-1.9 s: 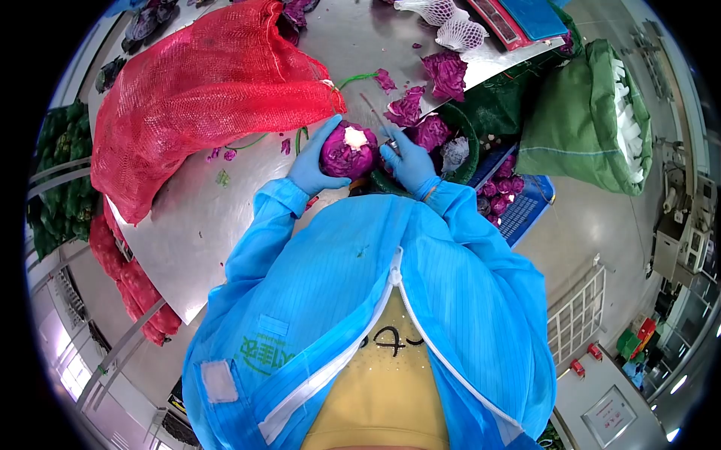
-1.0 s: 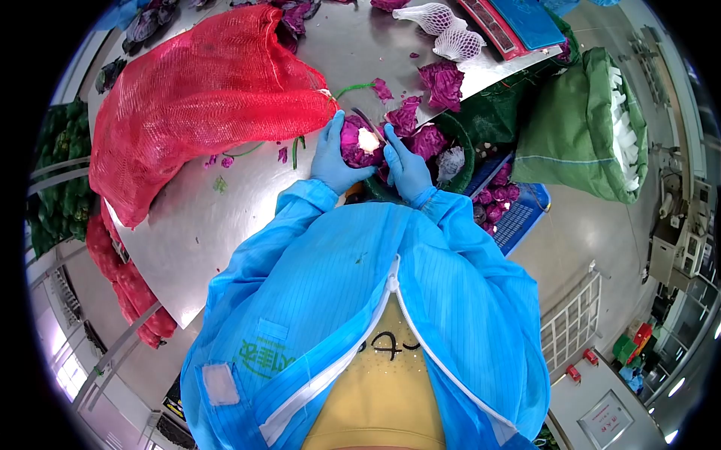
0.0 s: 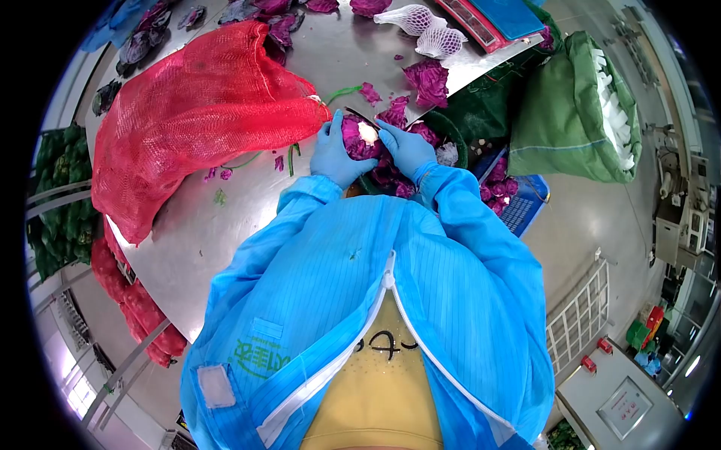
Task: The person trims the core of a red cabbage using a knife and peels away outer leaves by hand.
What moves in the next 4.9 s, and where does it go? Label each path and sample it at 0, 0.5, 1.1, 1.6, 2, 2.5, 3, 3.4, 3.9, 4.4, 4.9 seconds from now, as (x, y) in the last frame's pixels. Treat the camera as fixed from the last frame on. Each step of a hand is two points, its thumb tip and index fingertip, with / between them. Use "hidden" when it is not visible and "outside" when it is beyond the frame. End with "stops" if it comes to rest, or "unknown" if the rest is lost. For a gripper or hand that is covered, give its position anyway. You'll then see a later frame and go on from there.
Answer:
red cabbage head: (359, 138) (351, 148) (339, 162) (341, 163) (342, 161) (342, 165) (334, 164) (329, 162) (333, 158) (330, 153) (329, 151)
curved-blade knife: (370, 124) (374, 107) (365, 119) (356, 137) (356, 138) (362, 127) (394, 125) (360, 151) (347, 134) (346, 115) (351, 114)
left hand: (374, 163)/(335, 112) (363, 175)/(331, 120) (349, 187)/(317, 140) (353, 191)/(324, 141) (354, 190)/(327, 138) (352, 192)/(326, 142) (344, 194)/(311, 143) (341, 193)/(310, 139) (344, 189)/(312, 134) (337, 179)/(309, 125) (336, 178)/(312, 123)
right hand: (380, 135)/(381, 123) (369, 125)/(379, 118) (357, 142)/(365, 136) (367, 148)/(362, 138) (366, 147)/(362, 137) (365, 138)/(372, 128) (374, 144)/(383, 131) (355, 166)/(346, 146) (355, 163)/(357, 145) (349, 149)/(350, 136) (352, 147)/(356, 140)

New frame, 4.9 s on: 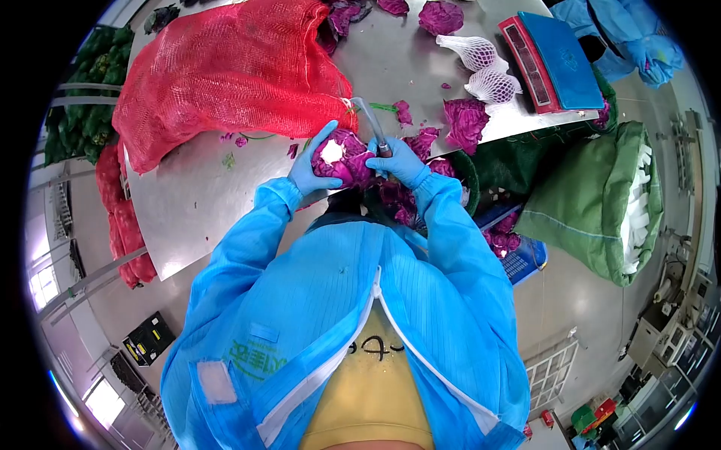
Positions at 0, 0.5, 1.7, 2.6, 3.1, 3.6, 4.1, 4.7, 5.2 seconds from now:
red cabbage head: (342, 159) (341, 159) (346, 158) (359, 159) (377, 182) (380, 204) (381, 199) (360, 159) (357, 158)
curved-blade knife: (376, 129) (386, 143) (373, 146) (411, 141) (421, 159) (398, 187) (439, 155) (399, 143) (363, 167)
left hand: (340, 187)/(335, 125) (339, 188)/(340, 125) (356, 179)/(337, 122) (353, 161)/(348, 128) (377, 194)/(374, 144) (380, 215)/(391, 164) (362, 205)/(387, 164) (365, 174)/(343, 138) (366, 170)/(341, 136)
right hand: (365, 163)/(373, 156) (366, 169)/(379, 162) (359, 163)/(372, 139) (394, 170)/(404, 163) (401, 189)/(420, 159) (394, 195)/(400, 182) (421, 164)/(419, 165) (377, 165)/(390, 143) (375, 166)/(381, 149)

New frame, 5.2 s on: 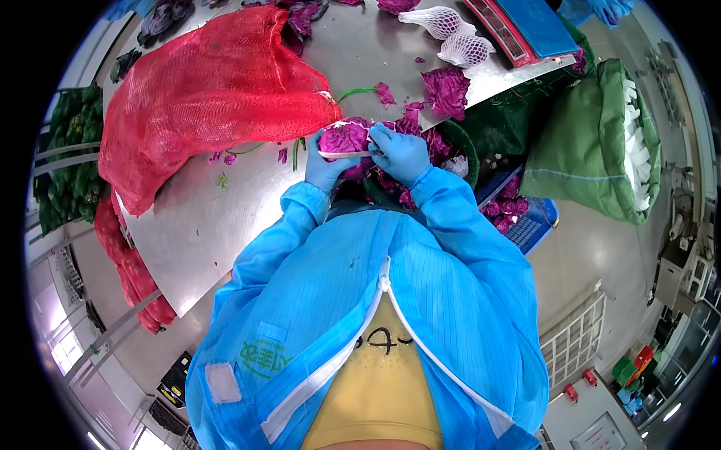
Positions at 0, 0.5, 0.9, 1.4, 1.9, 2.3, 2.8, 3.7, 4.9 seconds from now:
red cabbage head: (348, 147) (347, 148) (340, 148) (334, 152) (340, 145) (336, 146) (327, 150) stops
curved-blade knife: (356, 154) (438, 109) (370, 124) (397, 119) (377, 124) (373, 131) (371, 139) (348, 145) (334, 129)
left hand: (360, 157)/(328, 130) (351, 156)/(327, 131) (340, 157)/(328, 132) (320, 163)/(324, 137) (344, 170)/(318, 116) (343, 161)/(314, 121) (326, 165)/(314, 129) (337, 172)/(314, 130) (332, 167)/(319, 126)
right hand: (368, 150)/(370, 133) (409, 120)/(416, 120) (360, 146)/(378, 128) (385, 137)/(387, 132) (366, 143)/(367, 131) (361, 150)/(366, 133) (357, 166)/(360, 160) (353, 159)/(359, 145) (335, 163)/(336, 125)

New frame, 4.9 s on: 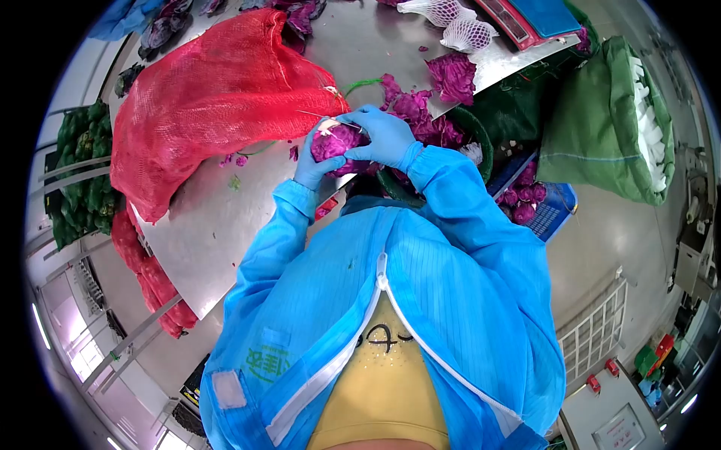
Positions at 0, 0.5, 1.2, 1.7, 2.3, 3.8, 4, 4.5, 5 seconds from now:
red cabbage head: (340, 147) (347, 147) (343, 146) (344, 149) (341, 150) (361, 165) (374, 173) (382, 184) (370, 180)
curved-blade knife: (341, 123) (347, 146) (357, 130) (393, 108) (366, 142) (401, 111) (365, 124) (364, 184) (399, 149)
left hand: (343, 160)/(327, 121) (355, 166)/(336, 119) (354, 162)/(331, 119) (349, 167)/(331, 120) (348, 167)/(329, 123) (339, 172)/(354, 140) (374, 192)/(373, 136) (379, 201)/(382, 152) (370, 206)/(367, 143)
right hand: (345, 156)/(343, 118) (355, 143)/(348, 118) (360, 145)/(364, 128) (376, 130)/(379, 131) (365, 149)/(367, 137) (387, 147)/(395, 130) (378, 168)/(385, 126) (389, 171)/(383, 152) (413, 164)/(426, 155)

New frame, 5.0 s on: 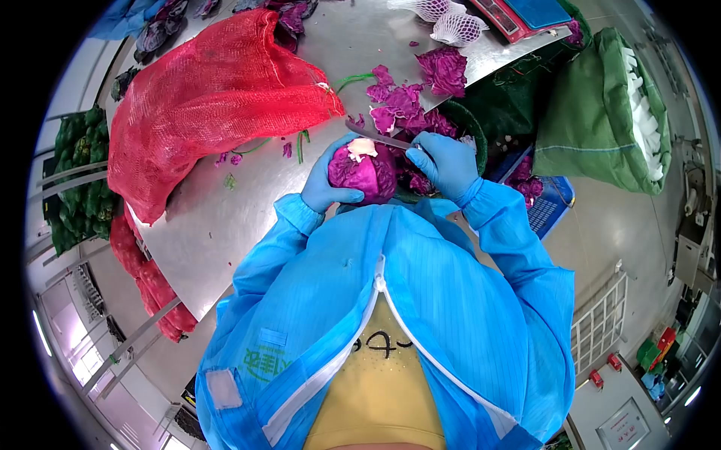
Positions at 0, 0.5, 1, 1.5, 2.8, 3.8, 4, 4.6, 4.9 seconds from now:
red cabbage head: (362, 172) (364, 162) (360, 166) (356, 145) (348, 155) (353, 154) (354, 148) (355, 146) (346, 138)
curved-blade knife: (390, 141) (410, 139) (365, 158) (401, 138) (386, 127) (359, 140) (385, 134) (354, 118) (401, 119)
left hand: (362, 198)/(358, 136) (372, 198)/(347, 122) (368, 200)/(352, 127) (363, 165)/(346, 115) (361, 183)/(312, 128) (362, 175)/(347, 126) (362, 173)/(347, 122) (362, 172)/(342, 119) (359, 164)/(329, 112)
right hand: (404, 155)/(417, 147) (390, 171)/(398, 135) (387, 155)/(390, 145) (370, 153)/(390, 132) (371, 151)/(377, 131) (370, 146)/(366, 133) (373, 142)/(370, 130) (368, 132)/(372, 124) (390, 130)/(392, 108)

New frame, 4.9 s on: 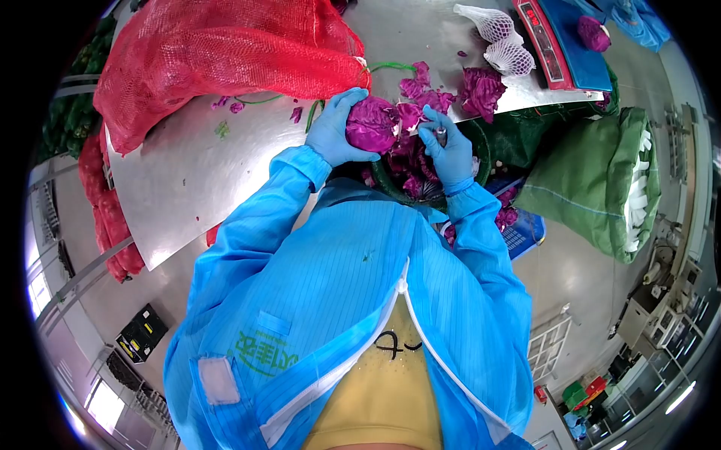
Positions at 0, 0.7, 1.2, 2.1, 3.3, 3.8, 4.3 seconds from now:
curved-blade knife: (433, 126) (416, 145) (415, 143) (409, 137) (412, 131) (408, 127) (411, 124)
left hand: (375, 155)/(364, 92) (367, 153)/(356, 90) (365, 154)/(357, 90) (368, 152)/(359, 88) (370, 144)/(373, 87) (363, 147)/(384, 92) (363, 141)/(387, 88)
right hand: (419, 133)/(427, 111) (426, 159)/(426, 140) (426, 158)/(427, 140) (421, 154)/(430, 139) (419, 147)/(432, 129) (417, 144)/(428, 126) (420, 139)/(433, 119)

